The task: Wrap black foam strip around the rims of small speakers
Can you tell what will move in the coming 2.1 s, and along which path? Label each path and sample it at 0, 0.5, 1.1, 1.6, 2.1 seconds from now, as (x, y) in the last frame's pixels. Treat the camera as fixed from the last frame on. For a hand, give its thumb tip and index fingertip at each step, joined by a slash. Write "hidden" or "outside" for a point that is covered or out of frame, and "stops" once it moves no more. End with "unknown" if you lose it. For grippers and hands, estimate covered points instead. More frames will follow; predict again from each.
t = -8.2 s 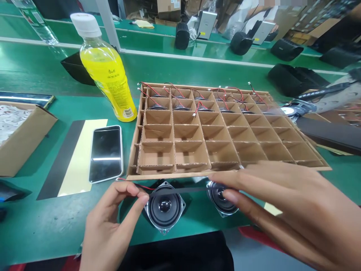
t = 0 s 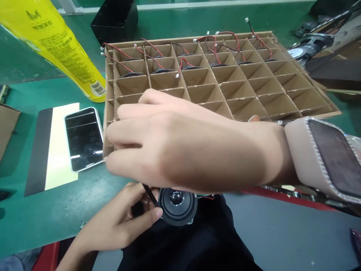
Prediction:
black foam strip: (151, 196) (148, 188) (144, 179) (158, 197) (156, 194)
small black speaker with metal frame: (177, 202) (176, 198) (174, 193) (180, 200) (182, 201)
left hand: (159, 205)/(157, 208) (160, 211)/(157, 204) (158, 195)/(157, 183) (170, 210)/(163, 199) (168, 203)/(166, 197)

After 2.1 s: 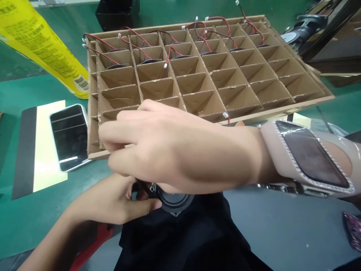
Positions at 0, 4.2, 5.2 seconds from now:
black foam strip: (148, 190) (164, 190) (165, 193)
small black speaker with metal frame: (174, 196) (180, 187) (177, 190)

